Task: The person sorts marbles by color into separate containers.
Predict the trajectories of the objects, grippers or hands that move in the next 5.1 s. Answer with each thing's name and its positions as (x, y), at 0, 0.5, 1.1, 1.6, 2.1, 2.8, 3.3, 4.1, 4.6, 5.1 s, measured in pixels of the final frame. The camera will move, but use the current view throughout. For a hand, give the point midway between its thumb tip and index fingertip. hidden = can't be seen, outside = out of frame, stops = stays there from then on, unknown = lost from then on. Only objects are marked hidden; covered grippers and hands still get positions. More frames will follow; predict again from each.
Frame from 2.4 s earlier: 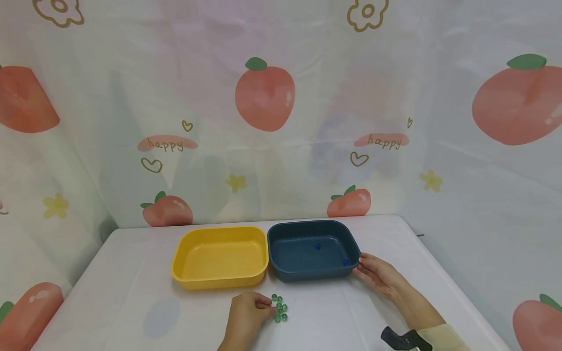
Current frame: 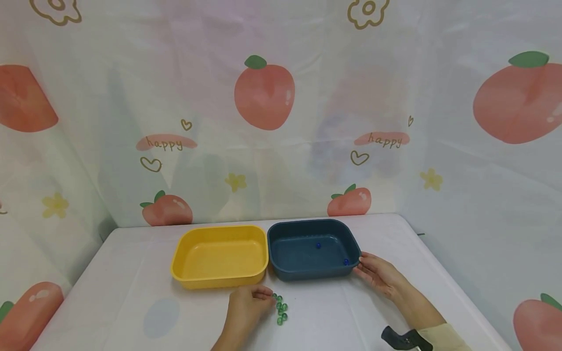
blue glass marble: (272, 296) (279, 286) (281, 270) hidden hidden hidden hidden (340, 265) stops
left hand: (284, 298) (288, 285) (290, 263) (292, 258) (294, 257) (293, 258) (292, 257) (259, 253) (229, 246) (195, 249)

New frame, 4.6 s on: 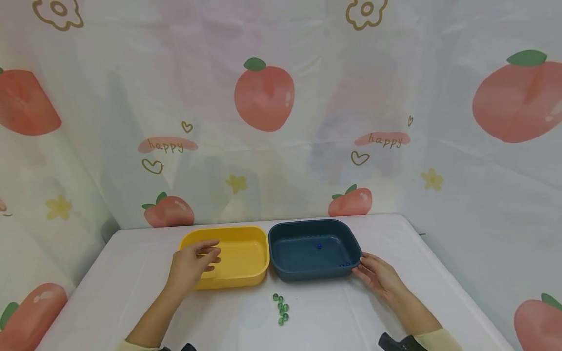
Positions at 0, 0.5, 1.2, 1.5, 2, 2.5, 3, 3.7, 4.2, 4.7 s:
left hand: (230, 247) (196, 250) (180, 256) (185, 257) stops
right hand: (368, 255) (368, 254) (368, 255) (369, 256) (370, 256) (369, 261) (353, 280) (329, 287) (316, 292) (307, 295)

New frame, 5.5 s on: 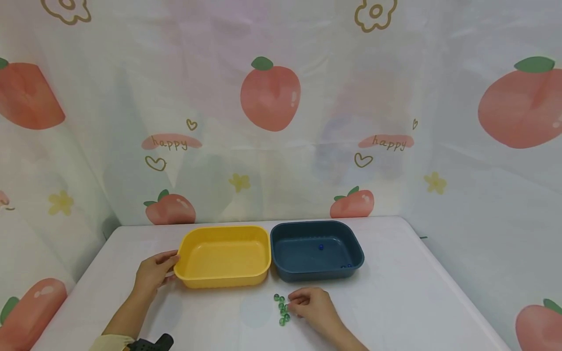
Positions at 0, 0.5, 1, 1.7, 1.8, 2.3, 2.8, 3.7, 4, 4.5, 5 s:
green glass marble: (287, 307) (287, 307) (287, 307) (288, 304) (289, 303) (288, 294) (282, 279) (264, 262) (262, 262) (261, 262) (189, 270)
right hand: (297, 303) (296, 306) (296, 307) (298, 303) (299, 302) (297, 294) (291, 274) (274, 256) (272, 256) (270, 258) (269, 260)

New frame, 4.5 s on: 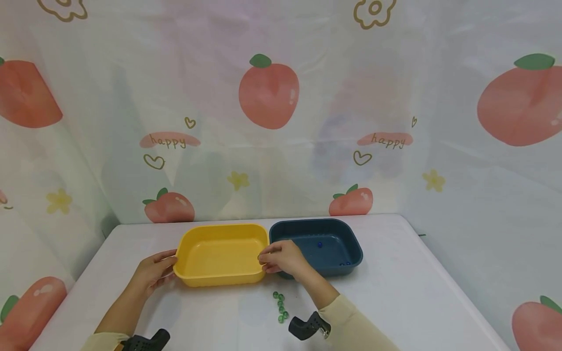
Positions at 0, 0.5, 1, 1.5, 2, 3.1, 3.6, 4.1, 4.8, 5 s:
green glass marble: (260, 260) (188, 268) (188, 268) (188, 268) (188, 268) (188, 268) (188, 268) hidden hidden hidden
right hand: (269, 256) (268, 258) (270, 262) (282, 274) (293, 287) (290, 292) stops

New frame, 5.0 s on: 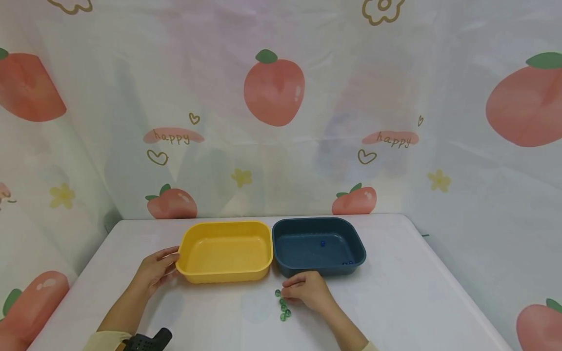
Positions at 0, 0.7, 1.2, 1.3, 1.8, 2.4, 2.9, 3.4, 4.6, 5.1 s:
green glass marble: (283, 293) (275, 283) (270, 269) (268, 267) (262, 261) (261, 261) (190, 270) stops
right hand: (292, 289) (286, 276) (281, 262) (280, 260) (274, 255) (274, 255) (276, 258) (288, 270) (292, 294) (291, 297)

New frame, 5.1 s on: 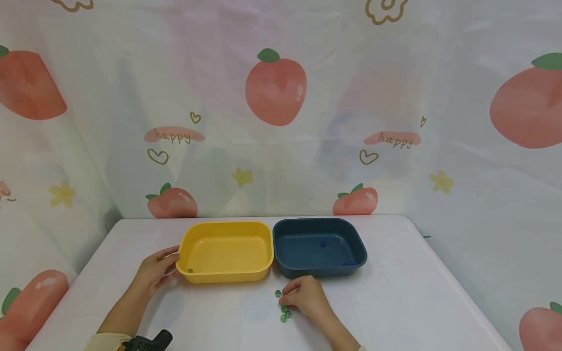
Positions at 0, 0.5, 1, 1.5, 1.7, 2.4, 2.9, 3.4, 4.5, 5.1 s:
green glass marble: (281, 302) (281, 302) (282, 302) (283, 302) (283, 301) (280, 293) (276, 283) (273, 271) (266, 260) (243, 254)
right hand: (291, 298) (292, 297) (292, 296) (293, 295) (293, 294) (290, 286) (287, 277) (284, 264) (277, 254) (277, 254)

